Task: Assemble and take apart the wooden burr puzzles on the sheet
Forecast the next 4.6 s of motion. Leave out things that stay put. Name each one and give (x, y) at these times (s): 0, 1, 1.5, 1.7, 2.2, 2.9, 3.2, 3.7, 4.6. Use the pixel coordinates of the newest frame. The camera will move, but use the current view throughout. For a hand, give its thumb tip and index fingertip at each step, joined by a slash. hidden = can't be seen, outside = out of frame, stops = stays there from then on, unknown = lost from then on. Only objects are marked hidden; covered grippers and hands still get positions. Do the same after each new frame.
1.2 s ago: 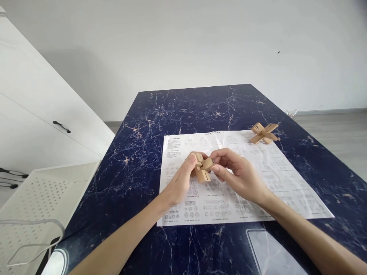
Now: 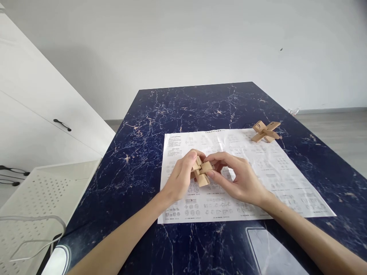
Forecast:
light wooden burr puzzle: (201, 170) (205, 170) (214, 165) (219, 162) (224, 166) (225, 169) (217, 158) (205, 164) (206, 169)
left hand: (196, 149)/(207, 165) (190, 147)/(202, 169) (212, 160)/(201, 165) (214, 163)/(206, 166) (222, 172)/(225, 159) (222, 169)/(229, 169) (212, 160)/(217, 148) (206, 156)/(210, 150) (210, 165)/(216, 162)
right hand: (206, 173)/(205, 165) (212, 167)/(206, 163) (216, 164)/(205, 168) (223, 159)/(209, 166) (235, 160)/(212, 147) (233, 161)/(212, 161) (219, 157)/(205, 157) (211, 156)/(205, 157) (211, 165)/(220, 179)

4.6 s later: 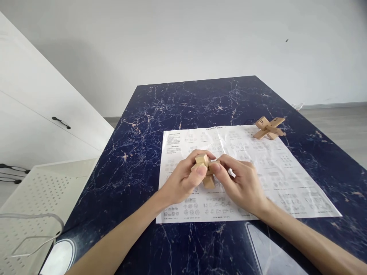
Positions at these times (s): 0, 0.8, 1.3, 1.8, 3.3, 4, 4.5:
light wooden burr puzzle: (205, 169) (204, 168) (206, 168) (207, 169) (203, 158) (201, 156) (192, 152)
left hand: (209, 165)/(215, 160) (209, 164)/(209, 159) (211, 166)/(210, 160) (211, 166)/(212, 160) (217, 167)/(217, 156) (208, 167)/(211, 148) (185, 141)/(212, 151)
right hand: (210, 164)/(220, 178) (208, 163)/(216, 176) (211, 162)/(218, 177) (212, 163)/(221, 177) (212, 156)/(223, 173) (213, 152)/(224, 171) (210, 159)/(213, 159)

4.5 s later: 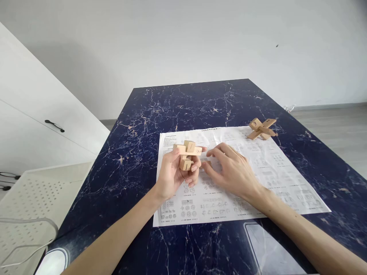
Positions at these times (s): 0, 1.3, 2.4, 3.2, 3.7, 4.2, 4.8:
light wooden burr puzzle: (188, 154) (202, 154) (201, 153) (203, 155) (204, 154) (206, 158) (203, 165)
left hand: (181, 144)/(207, 153) (212, 165)/(205, 176) (210, 161)/(203, 176) (208, 161)/(205, 179) (213, 165)/(202, 180) (213, 167)/(207, 179) (199, 157)/(202, 159)
right hand: (206, 160)/(209, 161) (208, 152)/(217, 170) (208, 152)/(214, 168) (209, 157)/(215, 163) (209, 157)/(219, 166) (211, 160)/(202, 149) (206, 166)/(199, 153)

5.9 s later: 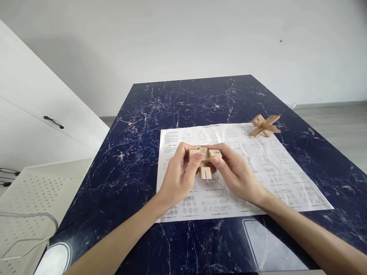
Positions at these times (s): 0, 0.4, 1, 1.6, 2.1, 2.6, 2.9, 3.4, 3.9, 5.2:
left hand: (204, 152)/(200, 161) (204, 152)/(205, 158) (207, 155)/(207, 152) (205, 155)/(207, 150) (220, 187)/(218, 155) (219, 189)/(217, 164) (219, 189)/(217, 158) (218, 185)/(212, 150) (202, 149)/(210, 154) (204, 152)/(209, 154)
right hand: (211, 158)/(202, 155) (212, 163)/(207, 149) (213, 156)/(200, 154) (212, 158)/(199, 149) (214, 164)/(201, 164) (217, 165)/(215, 181) (215, 162)/(215, 177) (214, 154)/(222, 171) (211, 156)/(221, 172) (209, 153)/(215, 173)

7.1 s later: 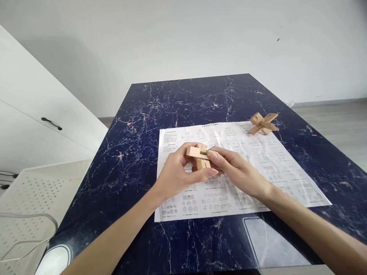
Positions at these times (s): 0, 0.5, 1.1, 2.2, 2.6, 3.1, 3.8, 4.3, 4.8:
light wooden burr puzzle: (201, 156) (207, 155) (203, 153) (202, 161) (200, 162) (195, 149) (192, 145) (197, 151) (195, 149)
left hand: (219, 173)/(205, 153) (220, 173)/(211, 160) (218, 172)/(207, 141) (194, 148)/(207, 151) (195, 148)/(206, 151) (212, 168)/(201, 142) (208, 165)/(199, 137) (211, 172)/(205, 143) (213, 167)/(202, 141)
right hand: (207, 152)/(208, 168) (219, 157)/(217, 154) (214, 159)/(216, 152) (212, 166)/(214, 158) (211, 165)/(214, 158) (214, 150)/(208, 143) (206, 158)/(204, 151) (207, 161)/(205, 160) (211, 144)/(211, 155)

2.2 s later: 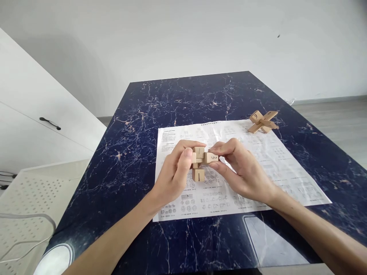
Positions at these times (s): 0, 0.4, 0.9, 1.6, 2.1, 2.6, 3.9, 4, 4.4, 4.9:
light wooden burr puzzle: (200, 161) (198, 161) (193, 148) (190, 145) (195, 150) (193, 148) (196, 153) (196, 153) (196, 153) (185, 143)
notched wooden puzzle piece: hidden hidden (206, 158) (207, 158) (207, 158) hidden (208, 157) (208, 156) (209, 156) (213, 147)
left hand: (192, 148)/(205, 150) (192, 147)/(204, 150) (210, 168)/(199, 142) (206, 165)/(197, 137) (209, 172)/(203, 143) (211, 167)/(200, 140) (211, 169)/(197, 144) (212, 168)/(198, 145) (214, 169)/(199, 146) (205, 157)/(189, 136)
right hand: (210, 165)/(212, 158) (209, 165)/(212, 157) (213, 150)/(207, 142) (205, 157)/(203, 150) (205, 160)/(203, 160) (209, 143)/(209, 154) (204, 158)/(203, 148) (204, 157)/(204, 148) (203, 158)/(205, 148) (205, 154)/(210, 140)

